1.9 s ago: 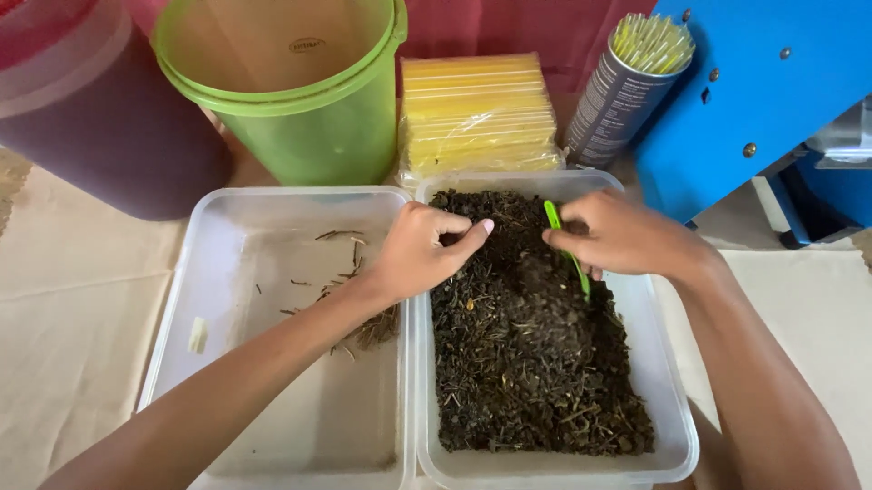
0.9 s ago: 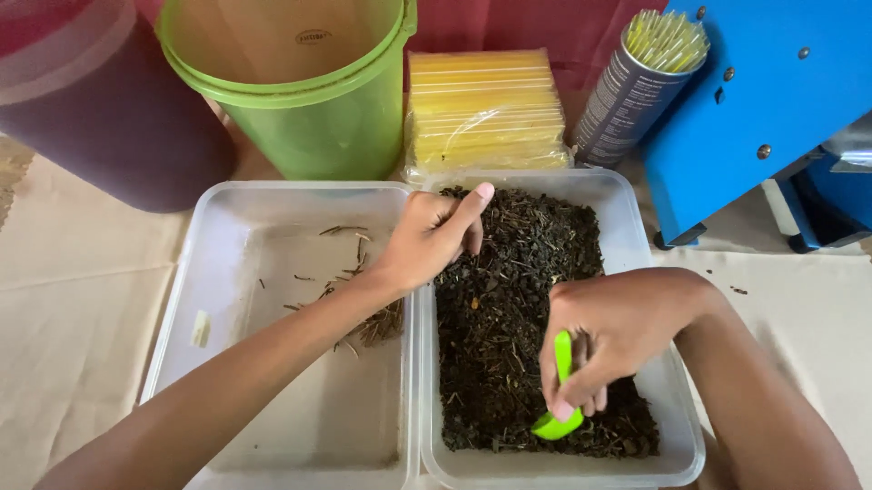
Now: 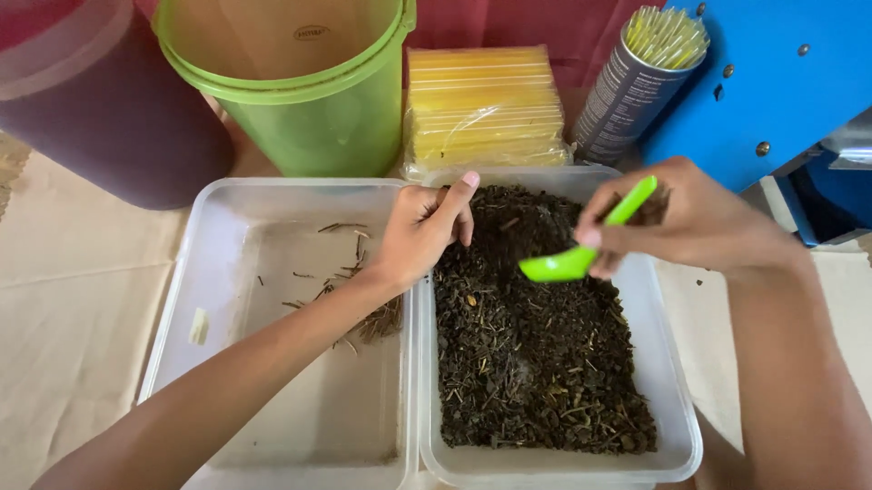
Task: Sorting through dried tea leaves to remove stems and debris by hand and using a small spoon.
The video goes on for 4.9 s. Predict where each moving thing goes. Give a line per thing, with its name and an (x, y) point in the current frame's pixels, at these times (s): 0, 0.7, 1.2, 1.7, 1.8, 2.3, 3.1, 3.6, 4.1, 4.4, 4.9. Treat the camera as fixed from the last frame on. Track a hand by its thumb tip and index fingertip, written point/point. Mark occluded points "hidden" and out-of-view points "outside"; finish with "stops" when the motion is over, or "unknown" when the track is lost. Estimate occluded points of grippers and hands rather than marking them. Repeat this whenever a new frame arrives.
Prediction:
small green plastic spoon: (589, 245) (608, 293) (600, 278) (573, 259) (574, 251) (565, 218) (561, 411) (507, 372) (538, 315) (571, 274) (589, 198)
left hand: (474, 179)/(474, 247) (485, 195)/(486, 238) (507, 228)/(510, 237) (506, 222)/(503, 234) (502, 215)/(497, 232) (483, 187)/(475, 223) (486, 192)/(484, 225) (486, 189)/(485, 223) (475, 183)/(478, 218) (476, 183)/(474, 221) (477, 183)/(473, 223)
right hand: (588, 248)/(577, 245) (588, 304)/(603, 315) (580, 276)/(582, 283) (555, 257)/(560, 263) (561, 254)/(561, 258) (566, 206)/(562, 213) (566, 416)/(547, 408) (537, 372)/(507, 361) (566, 331)/(543, 331) (587, 285)/(579, 293) (593, 220)/(583, 190)

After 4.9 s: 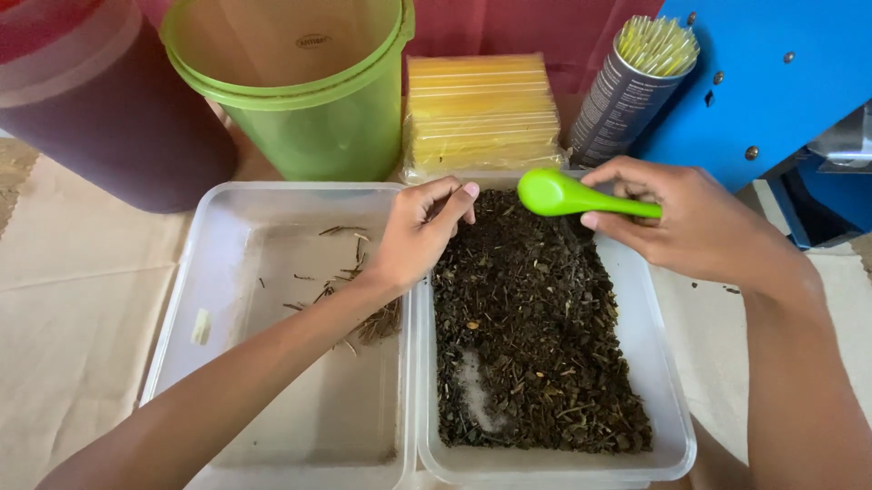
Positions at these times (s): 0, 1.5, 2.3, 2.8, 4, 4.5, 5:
small green plastic spoon: (583, 200) (612, 228) (567, 200) (563, 235) (563, 249) (541, 241) (530, 231)
right hand: (587, 222)/(577, 192) (617, 248)/(599, 220) (584, 223)/(563, 186) (572, 250)/(543, 220) (576, 259)/(544, 229) (555, 260)/(527, 231) (552, 252)/(521, 211)

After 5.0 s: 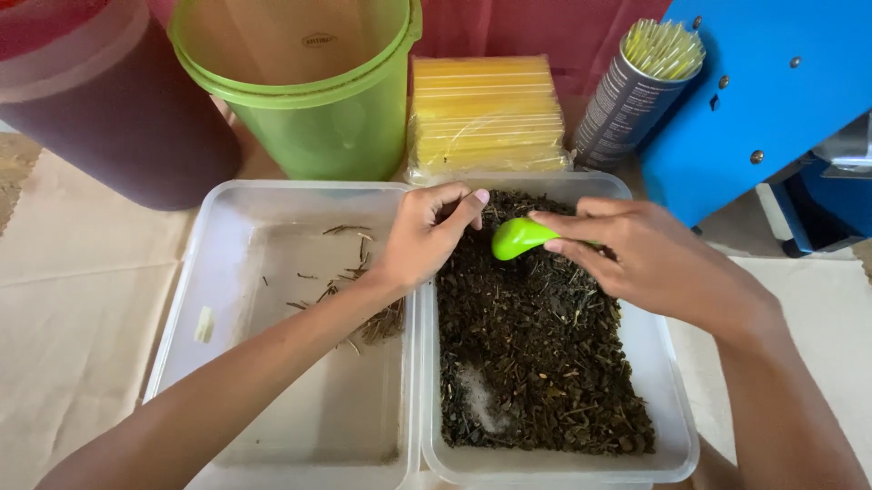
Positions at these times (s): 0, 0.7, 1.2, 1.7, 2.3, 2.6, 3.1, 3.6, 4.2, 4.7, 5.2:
small green plastic spoon: (537, 233) (550, 244) (563, 245) (584, 205) (605, 207) (601, 209) (586, 212) (571, 236) (583, 207) (568, 209) (554, 246)
left hand: (485, 192)/(482, 227) (485, 193)/(483, 227) (486, 193)/(483, 228) (487, 195)/(480, 231) (489, 198)/(481, 233) (489, 199)/(484, 233) (487, 197)/(471, 235) (484, 194)/(460, 231) (484, 190)/(478, 228) stops
right hand: (559, 254)/(527, 213) (565, 262)/(536, 233) (576, 266)/(547, 236) (590, 217)/(582, 200) (605, 186)/(624, 189) (588, 197)/(598, 210) (558, 211)/(565, 231) (563, 229)/(564, 234) (589, 187)/(609, 215) (555, 210)/(551, 224) (559, 265)/(548, 249)

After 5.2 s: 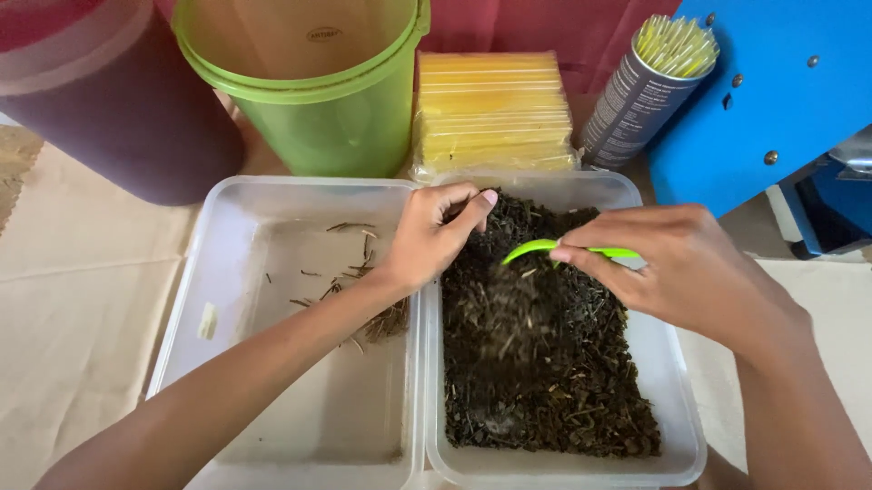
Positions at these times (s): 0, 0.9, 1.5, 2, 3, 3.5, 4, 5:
small green plastic spoon: (564, 248) (544, 292) (618, 200) (618, 256) (600, 185) (614, 246) (584, 230) (641, 367)
right hand: (570, 267)/(558, 251) (536, 307)/(539, 301) (615, 198)/(632, 198) (600, 254)/(621, 270) (599, 193)/(601, 178) (602, 249)/(607, 248) (562, 232)/(565, 243) (611, 387)/(660, 375)

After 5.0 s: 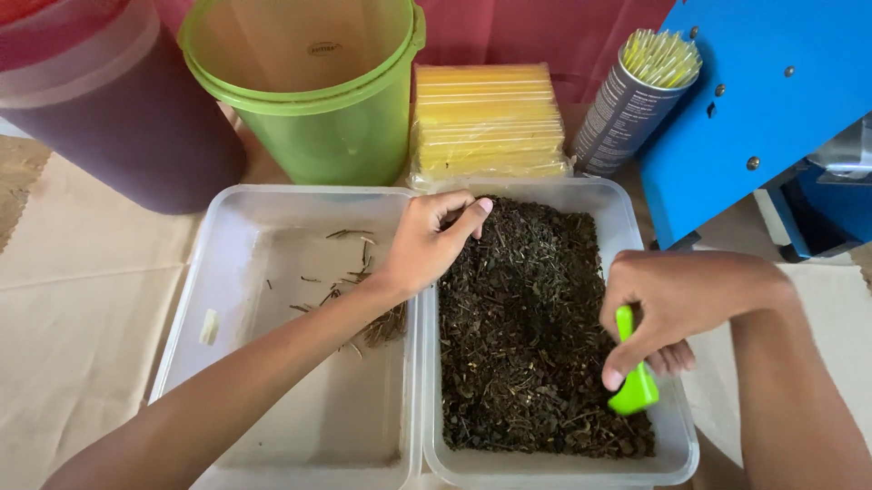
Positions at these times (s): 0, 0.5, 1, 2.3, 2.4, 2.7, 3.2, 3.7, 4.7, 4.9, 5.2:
small green plastic spoon: (631, 365) (616, 395) (575, 305) (601, 209) (592, 210) (573, 195) (535, 186) stops
left hand: (490, 204)/(482, 238) (491, 205)/(484, 238) (491, 205)/(480, 240) (489, 205)/(491, 225) (490, 206)/(491, 227) (491, 207)/(493, 229) (491, 200)/(493, 228) (492, 200)/(492, 228) (504, 224)/(512, 224) (507, 226)/(512, 224) (506, 234)/(516, 229)
right hand: (603, 386)/(650, 373) (592, 411)/(616, 404) (559, 315)/(565, 317) (595, 194)/(603, 203) (586, 196)/(593, 204) (566, 197)/(579, 160) (550, 212)/(534, 186) (527, 228)/(512, 217) (516, 236)/(513, 227) stops

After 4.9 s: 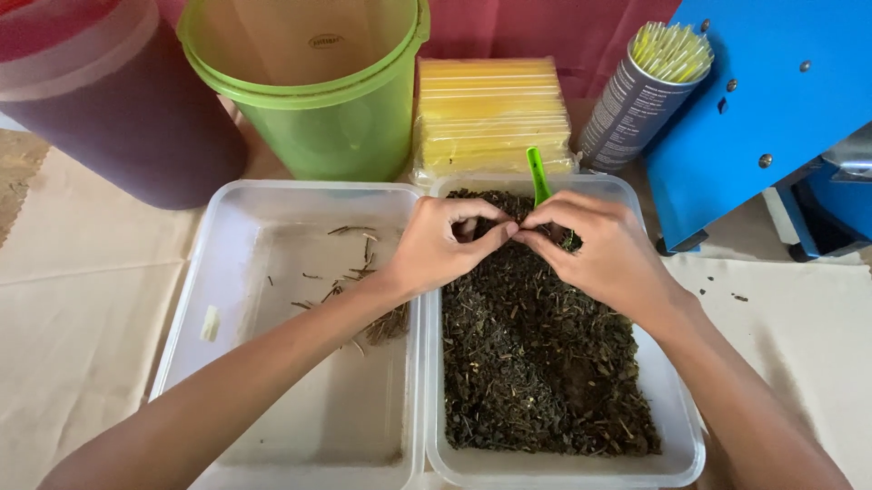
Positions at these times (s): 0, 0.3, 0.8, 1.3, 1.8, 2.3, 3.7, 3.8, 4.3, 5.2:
right hand: (522, 236)/(520, 228) (525, 238)/(518, 231) (548, 278)/(553, 270) (569, 260)/(567, 257) (567, 257)/(562, 254) (583, 246)/(585, 231) (554, 256)/(547, 253) (554, 257)/(547, 250) (552, 239)/(540, 225) (540, 253)/(525, 236)

